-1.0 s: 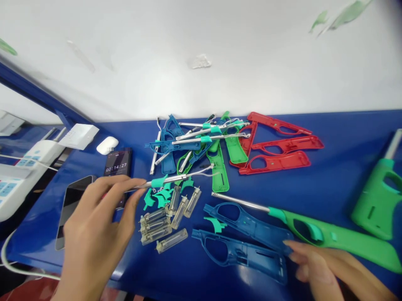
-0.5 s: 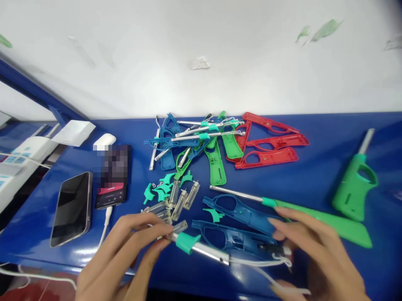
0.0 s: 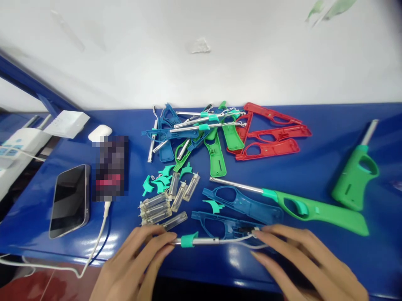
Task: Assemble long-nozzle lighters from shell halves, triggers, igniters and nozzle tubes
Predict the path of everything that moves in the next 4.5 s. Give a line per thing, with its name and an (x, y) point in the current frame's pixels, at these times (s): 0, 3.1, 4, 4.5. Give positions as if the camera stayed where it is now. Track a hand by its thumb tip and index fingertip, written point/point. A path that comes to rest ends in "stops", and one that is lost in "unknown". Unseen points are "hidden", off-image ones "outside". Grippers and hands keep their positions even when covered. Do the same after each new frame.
metal nozzle tube with teal collar and wired igniter: (204, 241) (201, 227) stops
left hand: (163, 249)/(176, 241) (180, 236)/(201, 224) (201, 227)/(202, 229) (201, 225)/(201, 229)

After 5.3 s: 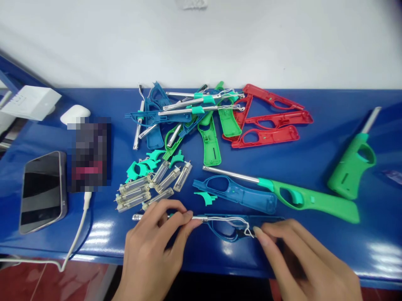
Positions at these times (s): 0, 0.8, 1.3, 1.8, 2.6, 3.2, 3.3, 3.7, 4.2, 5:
teal plastic trigger: (206, 197) (206, 197) (206, 197) (205, 203) (227, 228) (229, 239) (229, 238) (229, 235) (231, 231) (235, 235)
left hand: (191, 217)/(192, 219) (192, 217)/(192, 220) (191, 220)/(192, 205) (189, 199)/(198, 197) (192, 243)/(222, 227) (217, 255)/(224, 244) unknown
right hand: (265, 238)/(262, 238) (264, 236)/(259, 228) unknown

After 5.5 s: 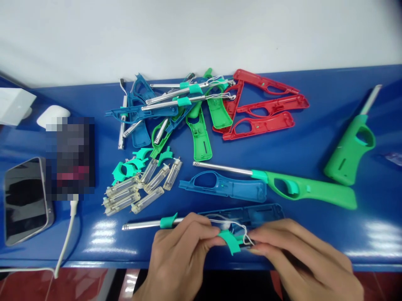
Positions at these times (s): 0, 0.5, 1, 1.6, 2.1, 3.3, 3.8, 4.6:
metal nozzle tube with teal collar and wired igniter: (183, 221) (184, 219) (184, 218) (185, 216) (187, 211) stops
teal plastic trigger: (231, 241) (231, 240) (232, 240) (234, 225) (236, 220) (234, 218) (232, 219) (230, 225)
left hand: (213, 229)/(218, 237) (212, 228)/(221, 236) (217, 228)/(223, 237) (210, 225)/(219, 220) (212, 220)/(226, 214) (225, 224)/(226, 213) (221, 225)/(224, 213) (220, 232)/(223, 219)
right hand: (257, 234)/(251, 241) (259, 239)/(251, 247) (259, 238)/(251, 248) (270, 228)/(251, 227) (261, 227)/(251, 225) (268, 226)/(247, 217) (263, 222)/(249, 216) (257, 217)/(242, 220)

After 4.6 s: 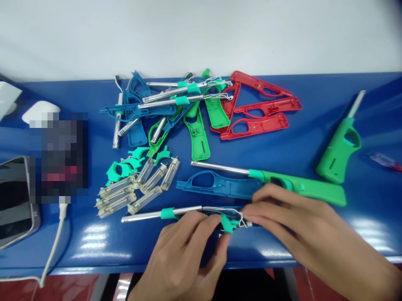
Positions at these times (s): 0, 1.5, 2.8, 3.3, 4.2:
teal plastic trigger: (228, 224) (229, 215) (231, 221) (231, 219) (226, 221)
left hand: (218, 231)/(221, 218) (218, 225)/(223, 210) (221, 228)/(226, 213) (222, 226)/(228, 216) (179, 214)/(194, 209)
right hand: (254, 215)/(240, 218) (266, 224)/(248, 224) (269, 236)/(250, 231) (250, 228)/(238, 220) (245, 229)/(229, 221)

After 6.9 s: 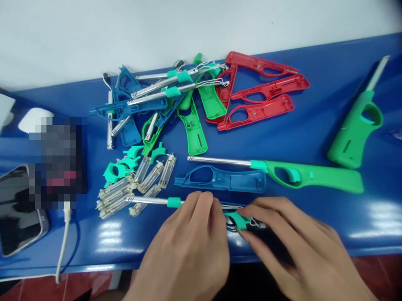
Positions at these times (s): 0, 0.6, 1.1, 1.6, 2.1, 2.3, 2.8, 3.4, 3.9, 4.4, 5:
metal nozzle tube with teal collar and wired igniter: (190, 204) (189, 202) (188, 201) (190, 201) (190, 200) (189, 201) (189, 201) (192, 201) (192, 198) (193, 197) (195, 196)
blue lighter shell half: (240, 212) (240, 212) (238, 209) (240, 209) (239, 208) (239, 208) (239, 209) (246, 210) (247, 208) stops
teal plastic trigger: (238, 220) (240, 220) (238, 216) (238, 215) (238, 215) (238, 214) (238, 213) (238, 214) (239, 212) (242, 212) (244, 211)
right hand: (250, 231)/(242, 213) (249, 229)/(244, 213) (249, 223)/(247, 212) (248, 221)/(245, 208) (247, 220)/(245, 207) (248, 219)/(245, 206) (249, 220)/(246, 207) (287, 245)/(264, 236) (278, 224)/(264, 225) (280, 224)/(264, 223) (284, 222)/(267, 225)

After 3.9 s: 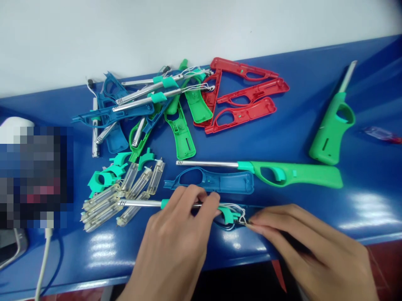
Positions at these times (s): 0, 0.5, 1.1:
left hand: (207, 211)/(218, 206) (210, 209)/(220, 211) (213, 222)/(225, 209)

